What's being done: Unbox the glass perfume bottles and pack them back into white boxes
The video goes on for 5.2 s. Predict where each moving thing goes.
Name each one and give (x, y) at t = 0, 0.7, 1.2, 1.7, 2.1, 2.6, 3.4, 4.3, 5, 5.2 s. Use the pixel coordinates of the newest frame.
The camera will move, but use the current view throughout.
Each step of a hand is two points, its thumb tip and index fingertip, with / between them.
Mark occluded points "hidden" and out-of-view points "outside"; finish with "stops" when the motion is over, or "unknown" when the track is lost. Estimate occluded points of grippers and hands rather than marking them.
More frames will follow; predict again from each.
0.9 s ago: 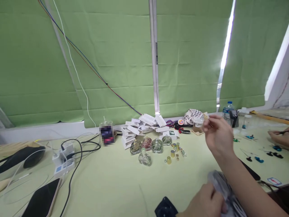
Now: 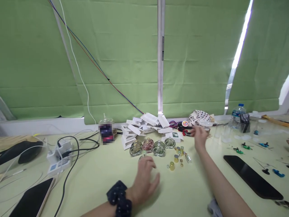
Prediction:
green glass perfume bottle: (144, 159) (145, 166) (143, 170) (147, 170) (147, 171) (146, 170) (143, 163) stops
silver perfume cap: hidden (148, 160) (150, 158) (152, 157) (152, 157) (155, 155) (157, 163) hidden (165, 164) (165, 164)
left hand: (155, 174)/(156, 168) (150, 170)/(150, 162) (149, 180)/(150, 163) (151, 174)/(148, 170) (151, 173)/(150, 168) (150, 170)/(149, 169) (147, 166)/(145, 161) (148, 170)/(144, 165) stops
right hand: (195, 126)/(195, 129) (144, 168)/(145, 163) (144, 166)/(142, 166) (146, 163)/(148, 161) (147, 161)/(147, 161) (150, 157)/(152, 156) (159, 167)/(156, 167) (161, 169)/(155, 162) (160, 149)/(160, 145) (161, 150)/(161, 146)

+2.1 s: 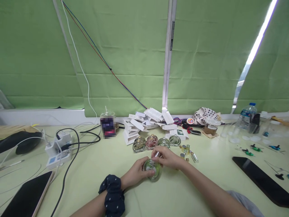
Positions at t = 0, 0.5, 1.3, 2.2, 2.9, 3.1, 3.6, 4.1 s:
green glass perfume bottle: (152, 170) (151, 168) (147, 161) (148, 162) (148, 162) (148, 162) (148, 162) (150, 160)
green glass perfume bottle: (163, 143) (163, 143) (163, 143) (163, 143) (163, 146) (164, 146) (173, 146) (175, 144)
silver perfume cap: (158, 155) (161, 153) (162, 161) hidden (170, 162) stops
left hand: (156, 171)/(155, 166) (155, 169)/(153, 167) (151, 164)/(148, 158) (152, 168)/(148, 162) (151, 168)/(148, 161) (151, 169)/(149, 161) (151, 168)/(149, 160) (149, 163)/(149, 152)
right hand: (152, 159)/(152, 159) (155, 155)/(157, 154) (163, 165)/(160, 164) (165, 167)/(159, 160) (164, 146)/(165, 142) (166, 148)/(166, 143) (176, 147)/(173, 142) (179, 146)/(176, 141)

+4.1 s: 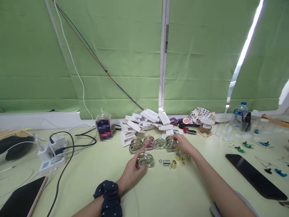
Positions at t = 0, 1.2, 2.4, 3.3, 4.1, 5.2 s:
green glass perfume bottle: (146, 161) (161, 144) (155, 143) stops
green glass perfume bottle: (171, 144) (171, 141) (167, 139) stops
left hand: (145, 165)/(146, 153) (160, 146)/(160, 138) (152, 145)/(154, 136) unknown
right hand: (175, 146)/(172, 141) (174, 145)/(171, 134) (166, 141)/(165, 132) (173, 124)/(171, 127) (170, 142)/(170, 133) (169, 144)/(166, 135)

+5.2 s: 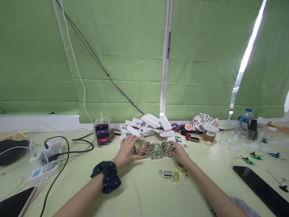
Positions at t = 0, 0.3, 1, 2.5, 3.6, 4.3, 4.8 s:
white box with pink flower picture: hidden hidden hidden (126, 141) (118, 144) (106, 146) (111, 157)
left hand: (141, 157)/(141, 138) (143, 157)/(151, 143) (157, 158)/(153, 146) (121, 148)/(118, 148) (111, 145)/(109, 145) (92, 148)/(92, 145) (93, 165)/(89, 165)
right hand: (171, 152)/(168, 142) (171, 152)/(168, 141) (170, 152)/(167, 141) (181, 140)/(179, 142) (180, 140)/(179, 146) (175, 140)/(173, 144) (161, 158)/(158, 159)

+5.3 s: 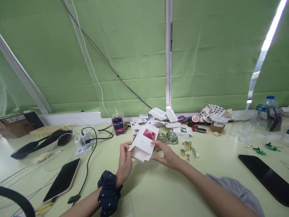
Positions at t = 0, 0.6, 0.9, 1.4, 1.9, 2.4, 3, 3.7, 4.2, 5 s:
white box with pink flower picture: (145, 142) (151, 140) (150, 143) (147, 147) (149, 148) (150, 145) (144, 148) (145, 147) (144, 147) (142, 144)
left hand: (130, 149)/(129, 151) (146, 153)/(143, 137) (144, 156)/(145, 143) (140, 160)/(144, 149) (142, 173)/(146, 151) (147, 159)/(148, 143) (142, 154)/(143, 148) (143, 156)/(142, 153) (141, 154)/(141, 152) (142, 156)/(140, 152)
right hand: (151, 160)/(151, 144) (156, 155)/(155, 142) (155, 160)/(154, 149) (154, 167)/(150, 153) (156, 165)/(153, 154) (154, 160)/(152, 152) (150, 164)/(147, 158) (152, 159)/(150, 156) (152, 158)/(151, 156) (152, 155)/(152, 157)

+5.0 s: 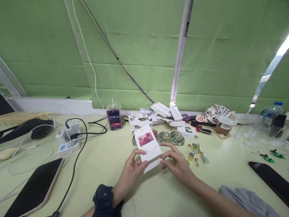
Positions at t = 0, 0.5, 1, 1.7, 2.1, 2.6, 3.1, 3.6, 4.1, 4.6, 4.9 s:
white box with pink flower picture: (148, 146) (148, 145) (148, 145) (149, 145) (152, 148) (152, 148) (146, 159) (146, 158) (145, 161) (144, 159) (144, 164)
left hand: (149, 161)/(145, 156) (150, 166)/(145, 159) (151, 168)/(146, 158) (151, 167)/(145, 159) (151, 170)/(148, 162) (149, 167)/(145, 163) (146, 161)/(137, 146) (147, 160)/(139, 146) (144, 164)/(137, 153) (137, 154)/(139, 146) (134, 153)/(136, 154)
right hand: (162, 161)/(161, 163) (162, 158)/(164, 161) (162, 158)/(165, 163) (161, 162)/(164, 155) (160, 168)/(158, 156) (159, 166)/(163, 155) (166, 146)/(168, 148) (180, 118)/(183, 115) (173, 117)/(179, 112) stops

